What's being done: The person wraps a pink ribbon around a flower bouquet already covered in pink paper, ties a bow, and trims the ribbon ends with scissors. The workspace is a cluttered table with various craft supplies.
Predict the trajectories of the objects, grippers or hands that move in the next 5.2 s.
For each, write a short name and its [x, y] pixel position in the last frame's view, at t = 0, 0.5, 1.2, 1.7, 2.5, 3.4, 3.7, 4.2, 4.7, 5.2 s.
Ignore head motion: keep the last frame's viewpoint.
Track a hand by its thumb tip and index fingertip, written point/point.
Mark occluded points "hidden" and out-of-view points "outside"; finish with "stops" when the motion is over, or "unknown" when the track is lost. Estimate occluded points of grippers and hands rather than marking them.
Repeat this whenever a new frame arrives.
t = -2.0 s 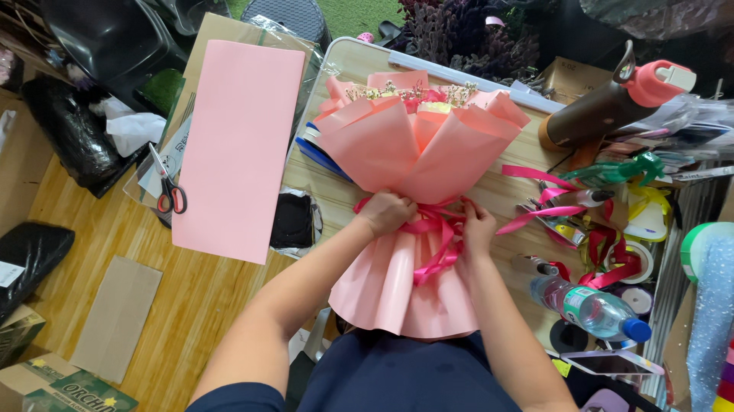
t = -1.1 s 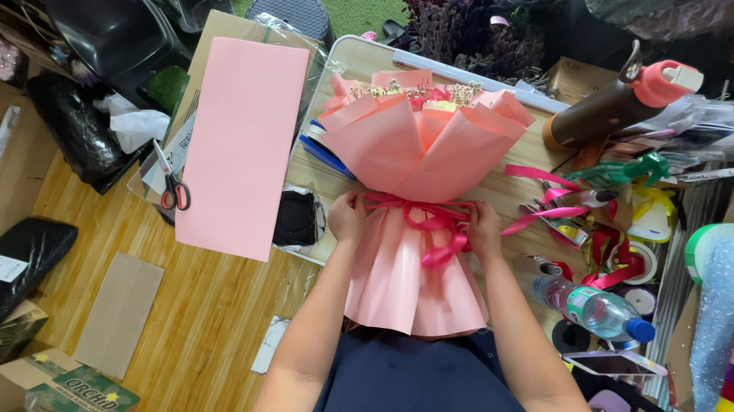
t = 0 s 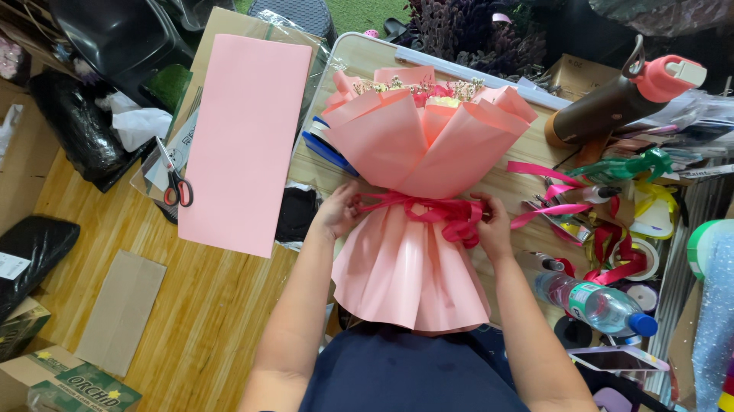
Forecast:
pink satin ribbon: [413, 205] [414, 203] [417, 204] [417, 204] [431, 207] [414, 205] stops
left hand: [361, 185]/[359, 182] [374, 194]/[374, 191] [368, 194]/[371, 191] [367, 199]/[364, 192] [410, 208]/[406, 203] [329, 295]/[325, 260] [394, 216]/[386, 213] [392, 225]/[392, 224] [418, 225]/[418, 218] [420, 223]/[420, 218]
right hand: [470, 210]/[473, 191] [485, 195]/[477, 199] [474, 210]/[473, 203] [476, 220]/[470, 198] [469, 231]/[469, 226] [460, 233]/[458, 238] [445, 235]/[446, 246] [430, 207]/[433, 199] [422, 218]/[420, 203] [427, 215]/[423, 205]

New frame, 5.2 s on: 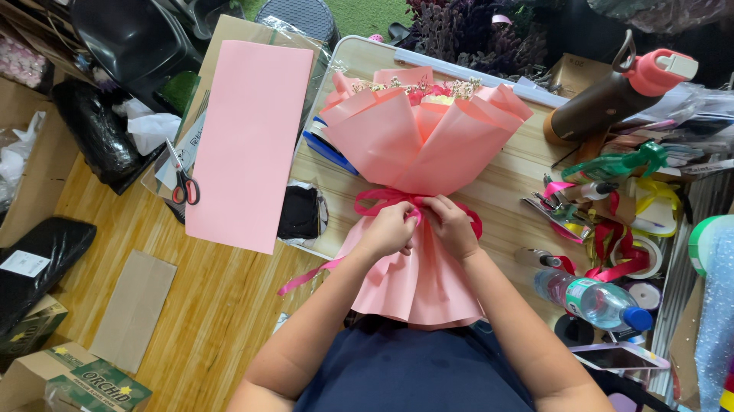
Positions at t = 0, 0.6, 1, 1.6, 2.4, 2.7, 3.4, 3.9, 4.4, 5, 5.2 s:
left hand: [414, 217]/[416, 214] [407, 211]/[424, 194] [426, 217]/[431, 201] [416, 210]/[419, 202] [425, 218]/[426, 217] [422, 206]/[425, 207] [418, 211]/[412, 208] [418, 214]/[411, 210] [394, 205]/[390, 205] [374, 197]/[370, 199] [364, 198]/[363, 200]
right hand: [423, 211]/[419, 201] [433, 220]/[416, 210] [435, 214]/[434, 207] [431, 209]/[429, 199] [430, 204]/[430, 201] [432, 213]/[427, 209] [442, 249]/[438, 242] [418, 209]/[423, 210] [445, 202]/[449, 205] [463, 205]/[462, 207] [467, 205]/[464, 206]

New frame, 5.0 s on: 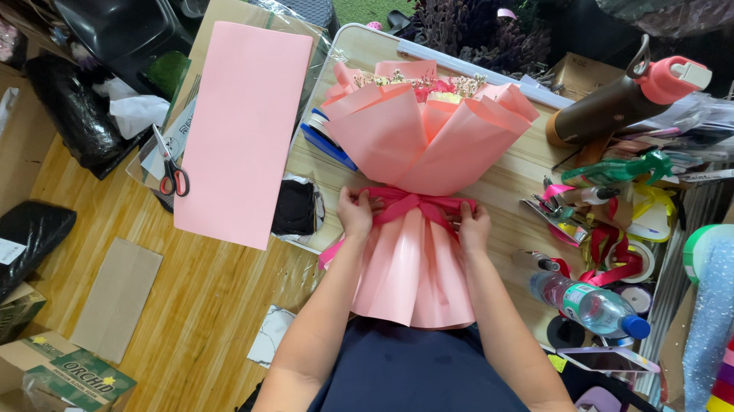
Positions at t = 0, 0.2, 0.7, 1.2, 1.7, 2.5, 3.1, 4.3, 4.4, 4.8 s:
left hand: [373, 192]/[369, 194] [363, 192]/[362, 195] [366, 190]/[361, 193] [382, 242]/[377, 236] [442, 319]/[433, 312] [413, 200]/[415, 200] [412, 202]/[418, 199] [375, 190]/[373, 184] [371, 188]/[370, 183] [364, 191]/[362, 187]
right hand: [464, 202]/[462, 204] [467, 202]/[464, 204] [469, 202]/[467, 205] [448, 255]/[455, 226] [456, 234]/[432, 243] [443, 259]/[434, 267] [441, 269]/[433, 282] [465, 209]/[468, 205] stops

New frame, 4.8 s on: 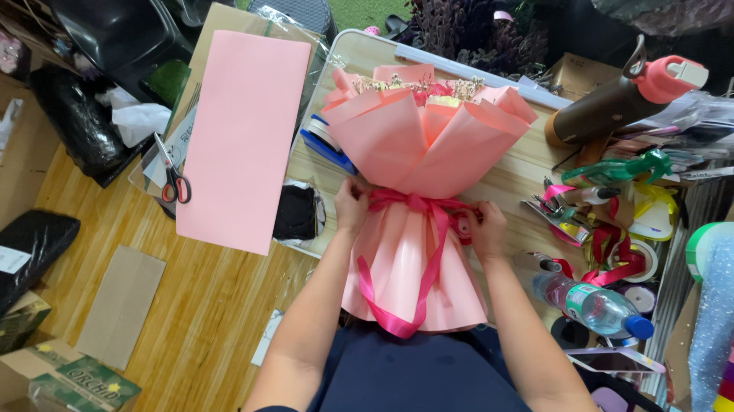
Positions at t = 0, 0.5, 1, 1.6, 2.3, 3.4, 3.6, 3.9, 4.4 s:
left hand: [365, 191]/[363, 187] [362, 195]/[356, 192] [357, 189]/[356, 186] [356, 193]/[360, 189] [357, 193]/[357, 189] [375, 192]/[374, 187] [375, 194]/[373, 188] [415, 191]/[404, 190] [419, 203]/[414, 203]
right hand: [466, 207]/[471, 207] [465, 215]/[462, 197] [475, 206]/[477, 211] [460, 196]/[465, 201] [469, 199]/[471, 209] [461, 205]/[465, 204] [460, 206]/[469, 204] [428, 207]/[443, 199] [436, 228]/[433, 230]

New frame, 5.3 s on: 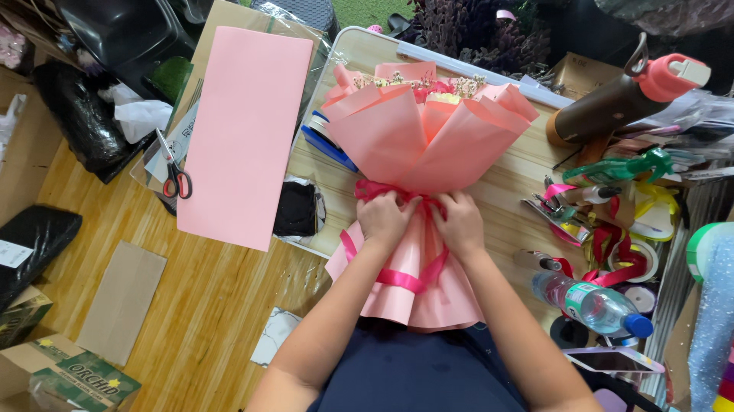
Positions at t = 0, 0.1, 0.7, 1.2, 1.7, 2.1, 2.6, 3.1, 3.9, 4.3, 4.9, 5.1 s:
left hand: [421, 199]/[399, 205] [420, 200]/[399, 207] [416, 214]/[413, 215] [414, 219]/[413, 224] [419, 240]/[430, 240] [421, 322]/[433, 327] [408, 354]/[412, 347] [424, 211]/[411, 212] [418, 232]/[421, 221] [425, 234]/[431, 224] [422, 237]/[415, 210] [423, 243]/[425, 226]
right hand: [430, 207]/[435, 196] [424, 203]/[425, 197] [417, 203]/[418, 199] [420, 203]/[420, 198] [458, 253]/[447, 220] [492, 246]/[485, 220] [478, 286]/[474, 284] [432, 213]/[436, 199] [431, 210]/[428, 205] [426, 210]/[427, 211] [425, 209]/[423, 203] [432, 193]/[429, 192]

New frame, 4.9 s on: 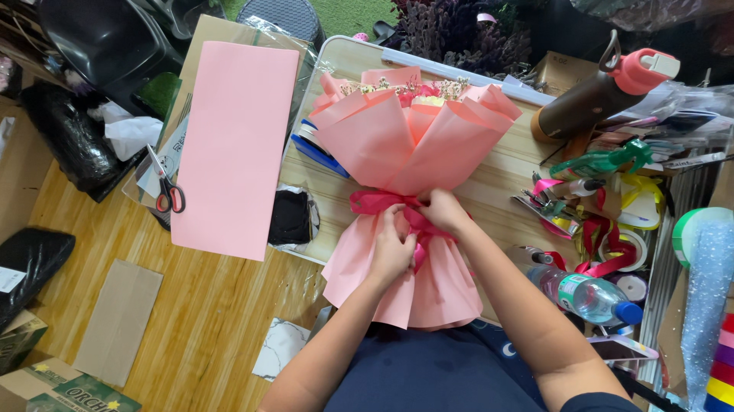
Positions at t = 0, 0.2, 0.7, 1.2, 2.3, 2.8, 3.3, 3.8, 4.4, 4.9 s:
pink satin ribbon: [413, 211] [416, 207] [408, 200] [411, 198] [409, 203] [432, 211] [423, 223] [411, 206] [413, 206] [406, 204]
left hand: [413, 238]/[406, 212] [416, 244]/[417, 227] [403, 204]/[388, 188] [407, 195]/[405, 189] [369, 184]/[364, 186] [436, 197]/[435, 183] [444, 210]/[448, 204] [407, 255]/[424, 249] [377, 196]/[376, 196] [371, 198]/[369, 191]
right hand: [416, 210]/[414, 204] [422, 194]/[419, 193] [413, 200]/[410, 192] [424, 202]/[420, 186] [443, 214]/[445, 212] [422, 246]/[426, 221] [394, 283]/[384, 263] [444, 220]/[441, 213] [428, 215]/[431, 218] [427, 223]/[416, 203]

